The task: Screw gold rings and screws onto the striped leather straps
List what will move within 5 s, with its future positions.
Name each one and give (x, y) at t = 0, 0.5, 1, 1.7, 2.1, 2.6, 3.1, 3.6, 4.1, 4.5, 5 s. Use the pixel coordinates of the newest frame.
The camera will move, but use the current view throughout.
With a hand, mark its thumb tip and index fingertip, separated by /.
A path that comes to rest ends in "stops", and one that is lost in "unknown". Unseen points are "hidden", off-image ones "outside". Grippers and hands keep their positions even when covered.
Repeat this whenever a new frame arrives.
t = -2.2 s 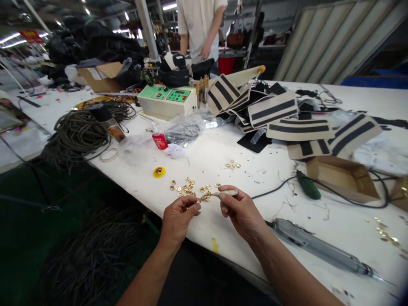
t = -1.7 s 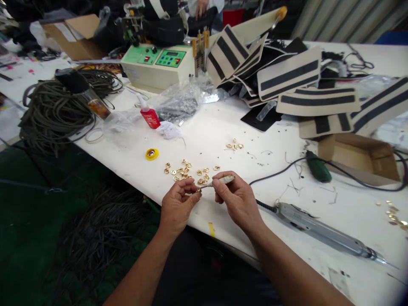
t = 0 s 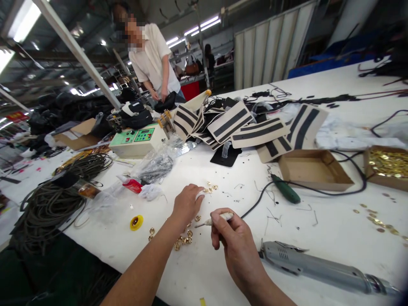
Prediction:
small white-handled screwdriver: (217, 220) (222, 215) (193, 244) (189, 247) (190, 251) (187, 253) (206, 230) (226, 217) (234, 209) (202, 234) (190, 249)
gold ring: hidden (196, 194) (176, 256) (176, 257) (180, 260) (173, 258) (174, 247) hidden hidden hidden hidden
gold ring: hidden hidden hidden hidden hidden hidden hidden hidden hidden (184, 243) (181, 257)
left hand: (201, 196)/(204, 190) (196, 195)/(199, 196) (174, 260)/(178, 253) (175, 263)/(179, 255) (177, 267)/(183, 258) (171, 266)/(176, 259) (173, 248)/(176, 247) (201, 199)/(198, 200) (210, 193)/(208, 193) (185, 247)/(181, 245) (180, 261)/(178, 258)
right hand: (214, 213)/(212, 221) (220, 208)/(218, 216) (183, 243)/(188, 245) (182, 247)/(186, 251) (180, 251)/(186, 253) (180, 253)/(181, 256) (198, 226)/(198, 232) (224, 209)/(220, 216) (234, 202)/(230, 208) (196, 229)/(198, 236) (183, 246)/(188, 252)

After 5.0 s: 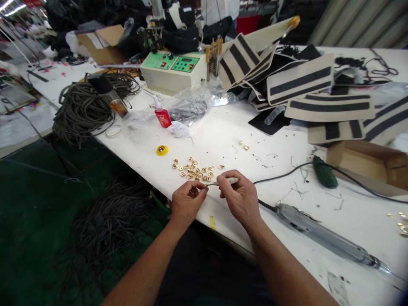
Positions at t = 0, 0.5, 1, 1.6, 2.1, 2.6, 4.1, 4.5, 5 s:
small white-handled screwdriver: (224, 182) (221, 183) (222, 181) (231, 177) (256, 168) (284, 163) (167, 146) (168, 147) (167, 141)
left hand: (205, 189)/(203, 187) (204, 189)/(203, 187) (206, 190)/(206, 188) (208, 183)/(207, 182) (210, 158)/(204, 162) (248, 142)/(247, 143) (159, 161)/(167, 158) stops
right hand: (219, 177)/(220, 184) (215, 180)/(215, 185) (215, 179)/(215, 179) (223, 175)/(224, 181) (257, 165)/(250, 165) (288, 157)/(276, 160) (164, 147)/(165, 145) (164, 148)/(165, 147) (167, 140)/(170, 142)

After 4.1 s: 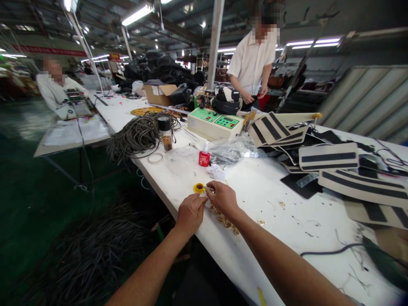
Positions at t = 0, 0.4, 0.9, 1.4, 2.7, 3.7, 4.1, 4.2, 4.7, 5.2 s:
small white-handled screwdriver: (209, 189) (210, 190) (225, 190) (312, 256) (304, 258) (352, 269) (379, 275) (381, 276) (372, 273) (331, 273)
gold ring: hidden hidden (212, 205) (270, 248) (271, 252) hidden hidden hidden hidden hidden
gold ring: (282, 205) (282, 205) (282, 205) (282, 205) (282, 205) (282, 205) (286, 206) (287, 206) (281, 223) (274, 259)
left hand: (202, 203)/(209, 201) (203, 204)/(210, 201) (213, 205)/(213, 203) (276, 252)/(261, 240) (276, 258)/(266, 249) (268, 220)/(264, 215) (299, 211)/(293, 208) (296, 210)/(292, 208) (298, 224)/(286, 219) (292, 265)/(275, 255)
right hand: (208, 189)/(207, 186) (208, 190)/(207, 188) (228, 191)/(225, 190) (316, 254)/(311, 252) (302, 253)/(298, 258) (363, 265)/(342, 267) (398, 272)/(368, 272) (397, 272)/(369, 272) (385, 269)/(364, 269) (332, 267)/(324, 271)

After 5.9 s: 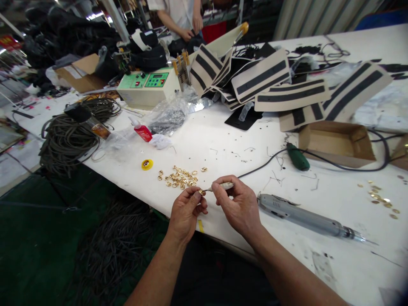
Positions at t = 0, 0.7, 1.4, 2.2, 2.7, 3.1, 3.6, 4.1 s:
small white-handled screwdriver: (220, 187) (219, 185) (184, 146) (171, 143) (173, 147) stops
gold ring: (202, 192) (201, 193) (194, 195) (190, 200) (188, 204) (227, 262) outside outside
left hand: (201, 192)/(198, 190) (196, 191)/(197, 191) (182, 193)/(191, 193) unknown
right hand: (214, 184)/(214, 188) (210, 186)/(213, 188) (170, 149)/(173, 147) (164, 145)/(166, 145) (187, 182)/(191, 177) (227, 295)/(224, 280) outside unknown

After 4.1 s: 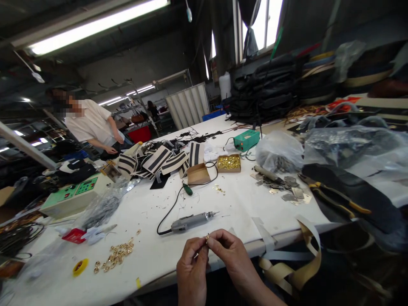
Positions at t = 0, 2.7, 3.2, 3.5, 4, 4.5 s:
gold ring: (207, 238) (208, 211) (192, 211) (179, 212) (152, 214) (147, 238)
beige panel with black leather stripes: (174, 162) (174, 162) (175, 162) (165, 163) (155, 230) (144, 260)
left hand: (206, 245)/(207, 239) (182, 189)/(181, 186) (170, 165)/(172, 167) (159, 164)/(160, 166) (150, 237)/(156, 232) (142, 252)/(144, 239)
right hand: (208, 240)/(208, 244) (207, 211)/(211, 217) unknown

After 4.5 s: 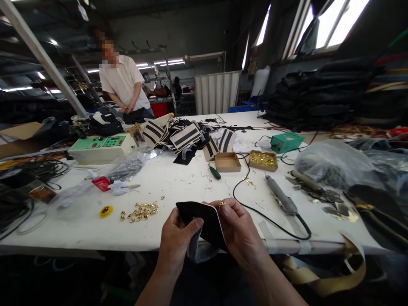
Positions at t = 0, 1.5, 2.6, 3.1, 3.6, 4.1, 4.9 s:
gold ring: (221, 205) (218, 222) (216, 223) (216, 224) hidden hidden hidden
beige panel with black leather stripes: (201, 225) (215, 222) (221, 225) (228, 233) (235, 246) (223, 282) (192, 232)
left hand: (201, 217)/(192, 205) (204, 212)/(201, 204) (211, 235)/(216, 220) (219, 260)/(213, 224) (233, 292)/(218, 230) (209, 224)/(196, 205) (197, 210)/(196, 208)
right hand: (226, 207)/(225, 211) (221, 225)/(221, 228) (218, 225)/(219, 228) (211, 248)/(217, 226) (221, 241)/(217, 229) (221, 228)/(216, 229) (200, 213)/(199, 215)

